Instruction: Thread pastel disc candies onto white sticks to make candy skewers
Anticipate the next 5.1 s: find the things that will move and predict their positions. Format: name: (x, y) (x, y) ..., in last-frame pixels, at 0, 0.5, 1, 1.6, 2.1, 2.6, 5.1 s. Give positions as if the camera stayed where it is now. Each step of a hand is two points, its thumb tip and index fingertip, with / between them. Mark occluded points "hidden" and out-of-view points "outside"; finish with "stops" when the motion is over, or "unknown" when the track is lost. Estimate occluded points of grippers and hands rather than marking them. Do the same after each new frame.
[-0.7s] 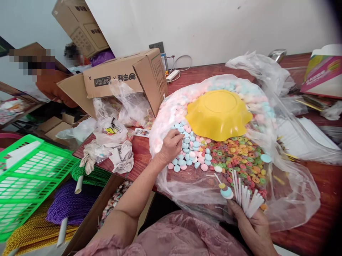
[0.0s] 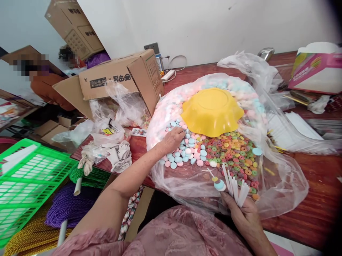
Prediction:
bundle of white sticks: (237, 190) (241, 190) (224, 180) (224, 183) (222, 181) (231, 190) hidden
white candy skewer stick: (217, 182) (219, 182) (208, 175) (209, 178) (206, 177) (206, 179) hidden
pink and blue disc candy: hidden (189, 148) (193, 155) (198, 161) (197, 162) (198, 163) hidden
left hand: (178, 137)/(183, 139) (189, 147)/(190, 141) (197, 161)/(193, 149) (200, 165)/(200, 158) (200, 168)/(197, 158) (199, 167)/(197, 159) (221, 181)/(222, 183)
right hand: (222, 194)/(225, 207) (222, 195)/(226, 208) (214, 188)/(211, 192) (215, 190)/(215, 199) (212, 187)/(206, 188) (209, 191)/(211, 207) unknown

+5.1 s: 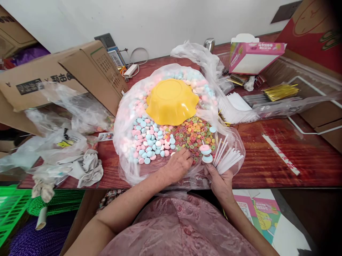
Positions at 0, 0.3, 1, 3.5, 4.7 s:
bundle of white sticks: hidden hidden (199, 167) hidden (194, 174)
white candy skewer stick: hidden hidden (186, 161) hidden (176, 165)
pink and blue disc candy: hidden hidden (184, 160) hidden (174, 163)
green gummy ring: hidden (185, 151) (172, 151) hidden hidden
pastel disc candy: hidden hidden hidden (149, 162) (164, 156)
left hand: (189, 162)/(191, 164) (187, 153)/(187, 148) (172, 155)/(172, 151) (147, 163)/(149, 165) (163, 160)/(164, 154)

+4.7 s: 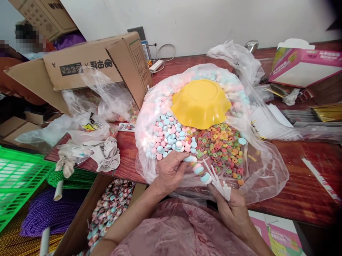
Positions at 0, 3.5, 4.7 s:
bundle of white sticks: (221, 186) (332, 207) (255, 187)
white candy skewer stick: (199, 171) hidden outside
pink and blue disc candy: (198, 169) hidden outside
pastel disc candy: (191, 159) hidden outside
left hand: (189, 163)/(191, 157) (180, 157)/(187, 153) unknown
right hand: (212, 189)/(203, 185) (287, 189)/(288, 178) (220, 179)/(214, 175)

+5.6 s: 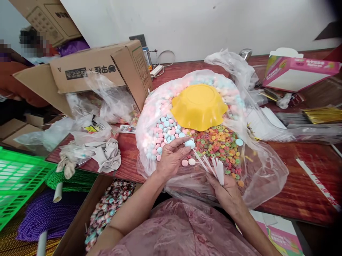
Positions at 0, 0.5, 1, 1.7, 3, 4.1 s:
bundle of white sticks: (217, 170) (209, 170) (228, 181) (223, 172) (243, 168) (244, 185)
white candy skewer stick: (200, 161) (197, 163) (206, 171) (199, 165) (217, 157) (223, 169)
blue disc candy: (190, 144) (187, 149) (190, 153) (190, 148) (224, 167) (227, 176)
left hand: (191, 148)/(189, 139) (188, 153)/(189, 145) (188, 157)/(193, 151) (193, 152)/(189, 141) (221, 173)/(231, 167) (208, 156)/(207, 153)
right hand: (206, 174)/(201, 178) (203, 178)/(204, 188) (209, 183)/(204, 175) (204, 176)/(199, 178) (223, 172)/(224, 179) (230, 185)/(225, 184)

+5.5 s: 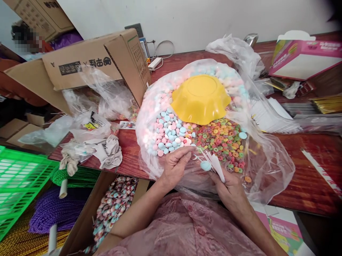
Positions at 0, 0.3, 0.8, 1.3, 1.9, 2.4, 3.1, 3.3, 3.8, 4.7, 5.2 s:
bundle of white sticks: (216, 166) (223, 174) (268, 164) (254, 174) (249, 172) (244, 170) (233, 173) (225, 175) (228, 177) (218, 174) (217, 173)
white candy skewer stick: (201, 161) (201, 162) (235, 149) (227, 159) (225, 159) (222, 159) (214, 164) (210, 165) (206, 165) (201, 166) (201, 163)
blue disc candy: (206, 166) (204, 166) (238, 158) (230, 168) (229, 168) (227, 168) (220, 170) (215, 172) (214, 172) (206, 172) (206, 171)
red gummy ring: (193, 146) (194, 151) (237, 152) (228, 162) (226, 162) (224, 162) (216, 166) (211, 167) (209, 167) (202, 167) (202, 165)
pink disc candy: hidden hidden (194, 156) (194, 156) (196, 161) hidden hidden hidden (192, 149) (189, 153) (191, 151)
left hand: (192, 154)/(195, 149) (193, 153)/(186, 137) (192, 159)/(195, 154) (195, 148)/(197, 150) (195, 162)/(200, 162) (194, 161)/(198, 162) (193, 162)/(199, 157) (192, 161)/(197, 153) (193, 150)/(194, 143) (195, 157)/(189, 153) (193, 157)/(192, 151)
right hand: (210, 173)/(202, 170) (209, 176)/(203, 172) (234, 166)/(234, 170) (230, 175)/(228, 174) (229, 175)/(226, 178) (227, 176)/(226, 182) (223, 177)/(219, 181) (220, 178)/(214, 176) (220, 180)/(216, 185) (210, 179)/(202, 179) (212, 176)/(205, 180)

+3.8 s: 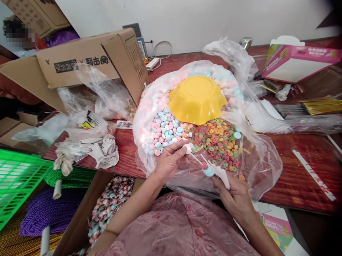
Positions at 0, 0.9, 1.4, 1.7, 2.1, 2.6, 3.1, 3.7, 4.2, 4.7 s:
bundle of white sticks: (221, 175) (212, 173) (212, 172) (216, 170) (222, 168) (288, 176) (240, 178) (222, 171) (222, 172) (219, 174)
white candy skewer stick: (201, 164) (196, 165) (196, 162) (198, 162) (202, 160) (260, 159) (222, 165) (206, 164) (202, 165) (201, 163)
blue disc candy: (208, 171) (201, 171) (201, 170) (203, 169) (209, 168) (258, 169) (229, 173) (212, 169) (208, 171) (206, 170)
red gummy ring: (204, 166) (197, 166) (197, 164) (199, 164) hidden hidden hidden hidden hidden hidden
pink disc candy: (187, 149) (184, 152) (187, 150) (190, 154) (206, 159) (261, 158) (221, 164) (204, 162) (200, 162) (199, 162)
green gummy ring: hidden hidden hidden hidden hidden hidden (211, 147) (199, 148) (200, 148) (195, 151)
left hand: (188, 149)/(189, 143) (190, 156)/(185, 152) (188, 156)/(187, 150) (191, 160)/(191, 154) (202, 167)/(211, 161) (226, 172)/(230, 171) (213, 150)/(211, 143) (200, 154)/(197, 145) (199, 155)/(199, 150) (196, 154)/(192, 137)
right hand: (214, 179)/(210, 183) (205, 177)/(197, 178) (206, 175)/(200, 179) (207, 174)/(204, 182) (213, 172)/(209, 175) (254, 173)/(257, 186) (232, 180)/(227, 176) (217, 177)/(213, 182) (211, 177)/(212, 188) (210, 177)/(208, 187)

